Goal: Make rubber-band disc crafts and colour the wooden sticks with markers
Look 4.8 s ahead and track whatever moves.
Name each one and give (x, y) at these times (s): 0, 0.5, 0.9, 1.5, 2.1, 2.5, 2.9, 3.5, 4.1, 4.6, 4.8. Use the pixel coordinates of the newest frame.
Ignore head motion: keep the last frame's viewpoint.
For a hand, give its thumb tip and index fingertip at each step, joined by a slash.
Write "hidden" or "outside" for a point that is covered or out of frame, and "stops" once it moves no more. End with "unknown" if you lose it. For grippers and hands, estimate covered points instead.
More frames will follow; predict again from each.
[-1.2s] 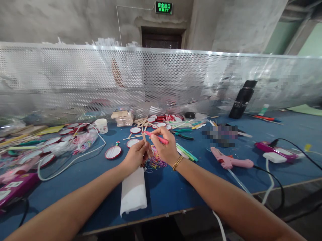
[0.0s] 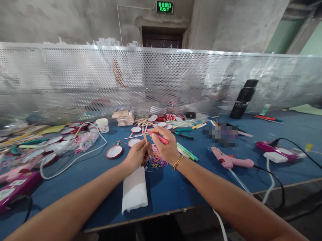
right hand: (153, 135)/(149, 132) (154, 136)/(154, 139) stops

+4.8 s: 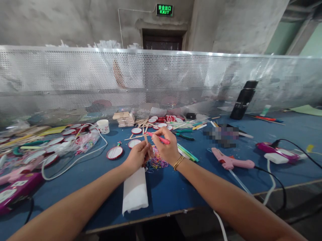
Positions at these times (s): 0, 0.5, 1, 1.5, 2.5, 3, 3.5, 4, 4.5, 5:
right hand: (155, 136)/(155, 138) (155, 136)/(155, 138) (155, 136)/(155, 138) (154, 136)/(154, 138) (153, 138)/(153, 140) (153, 138)/(154, 140) (154, 138)/(154, 140) (154, 137)/(155, 139) (151, 137)/(150, 133) (148, 142)/(150, 135)

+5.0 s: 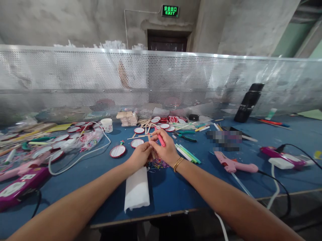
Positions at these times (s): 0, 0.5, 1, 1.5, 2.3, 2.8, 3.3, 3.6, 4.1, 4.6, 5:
pink marker: (160, 137) (161, 137) (165, 139) (159, 142) stops
right hand: (151, 142)/(153, 135) (151, 140)/(154, 134) (160, 134)/(154, 129) (156, 141)/(155, 141) (156, 142)/(155, 145) stops

